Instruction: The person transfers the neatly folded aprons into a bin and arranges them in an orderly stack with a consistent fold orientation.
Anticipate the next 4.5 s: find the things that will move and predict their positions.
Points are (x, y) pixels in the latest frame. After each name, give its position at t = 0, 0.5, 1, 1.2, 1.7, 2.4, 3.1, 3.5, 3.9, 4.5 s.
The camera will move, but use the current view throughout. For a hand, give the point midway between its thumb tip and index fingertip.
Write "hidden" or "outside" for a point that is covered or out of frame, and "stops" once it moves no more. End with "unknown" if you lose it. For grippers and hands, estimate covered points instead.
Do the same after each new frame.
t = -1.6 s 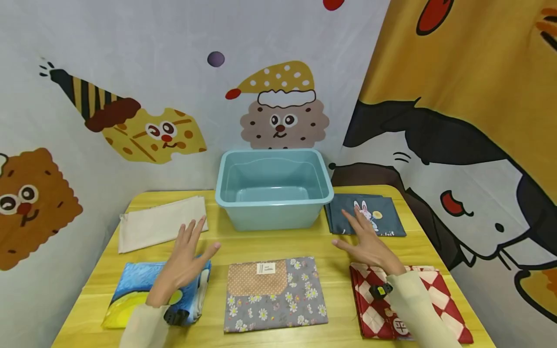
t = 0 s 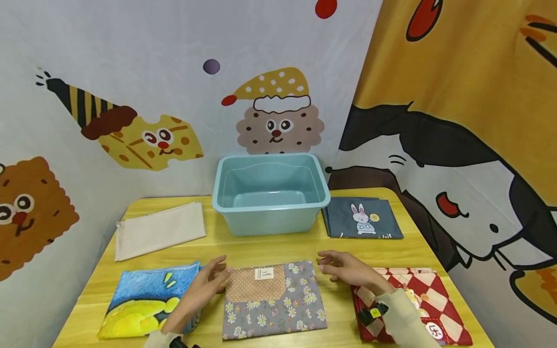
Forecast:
gray floral apron with orange pocket: (273, 300) (273, 300) (276, 302) (276, 302) (275, 302) (275, 295) (273, 279) (273, 271) (276, 266) (277, 252)
left hand: (230, 262) (229, 275) (232, 289) (232, 288) (233, 286) (231, 283) (228, 268) (231, 259) (232, 250) (229, 234)
right hand: (320, 261) (316, 271) (315, 275) (314, 275) (310, 277) (309, 281) (307, 266) (309, 259) (314, 250) (320, 234)

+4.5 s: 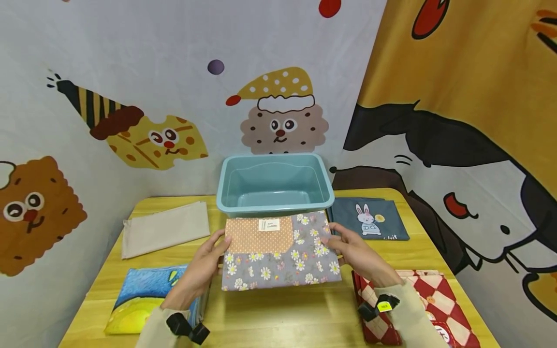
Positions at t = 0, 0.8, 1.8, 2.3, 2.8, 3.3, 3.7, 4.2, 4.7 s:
gray floral apron with orange pocket: (280, 251) (279, 226) (277, 198) (274, 187) (274, 179) (270, 180) (271, 198) stops
left hand: (232, 233) (228, 213) (230, 186) (230, 176) (231, 167) (230, 163) (234, 168) (247, 180) (262, 195)
right hand: (323, 234) (325, 205) (321, 182) (317, 172) (315, 164) (315, 162) (317, 167) (316, 172) (328, 181)

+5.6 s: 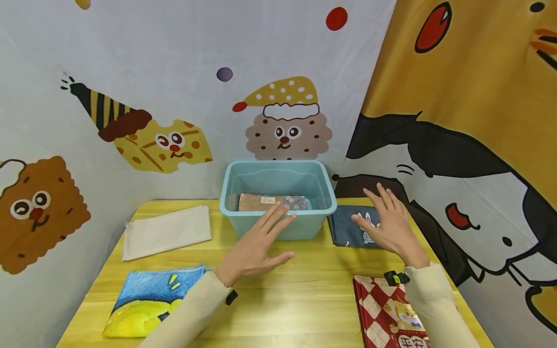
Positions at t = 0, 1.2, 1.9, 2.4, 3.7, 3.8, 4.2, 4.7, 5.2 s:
red and cream checkered apron: (403, 314) (403, 314) (403, 314) (404, 311) (389, 306) (386, 305) (372, 299) (357, 292) (346, 289)
left hand: (296, 235) (346, 286) (370, 320) (372, 327) (354, 312) (351, 311) (339, 302) (325, 296) (313, 292)
right hand: (362, 205) (388, 262) (402, 285) (410, 304) (392, 290) (389, 289) (375, 284) unknown

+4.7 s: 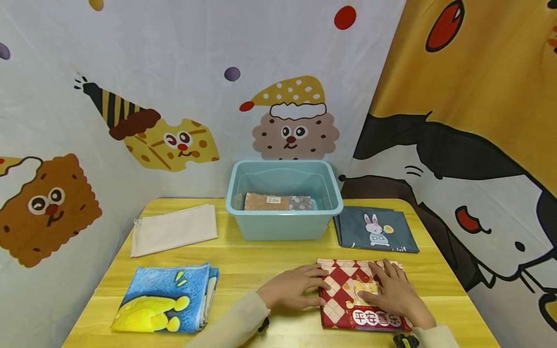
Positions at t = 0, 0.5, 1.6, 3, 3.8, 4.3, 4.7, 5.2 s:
red and cream checkered apron: (363, 294) (352, 291) (325, 282) (297, 281) stops
left hand: (330, 298) (318, 293) (292, 285) (265, 280) (259, 263) (261, 272) stops

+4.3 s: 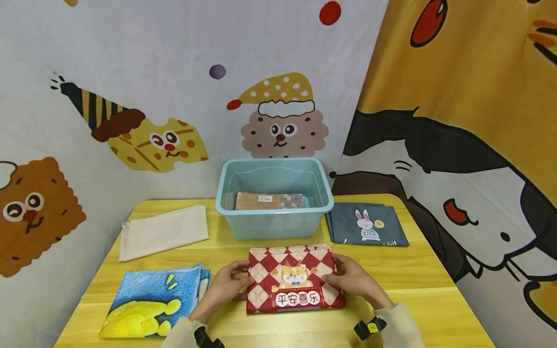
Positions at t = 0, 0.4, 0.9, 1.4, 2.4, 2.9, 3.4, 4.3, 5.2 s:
red and cream checkered apron: (294, 278) (294, 279) (293, 279) (292, 278) (290, 266) (291, 251) (286, 230) (279, 195) (275, 180)
left hand: (253, 272) (253, 271) (252, 273) (253, 273) (245, 254) (243, 242) (236, 220) (232, 188) (234, 173)
right hand: (329, 269) (332, 271) (330, 279) (326, 273) (336, 257) (339, 239) (333, 217) (323, 182) (314, 169)

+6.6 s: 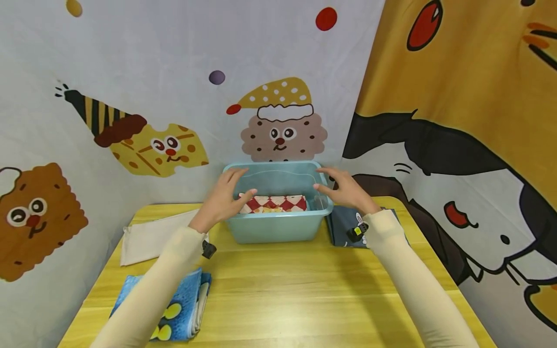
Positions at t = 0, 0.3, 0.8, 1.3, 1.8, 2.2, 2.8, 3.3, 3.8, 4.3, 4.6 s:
left hand: (253, 180) (267, 191) (293, 209) (312, 224) (329, 238) (342, 253) (344, 254) (348, 254) (347, 255) (348, 256) (346, 260)

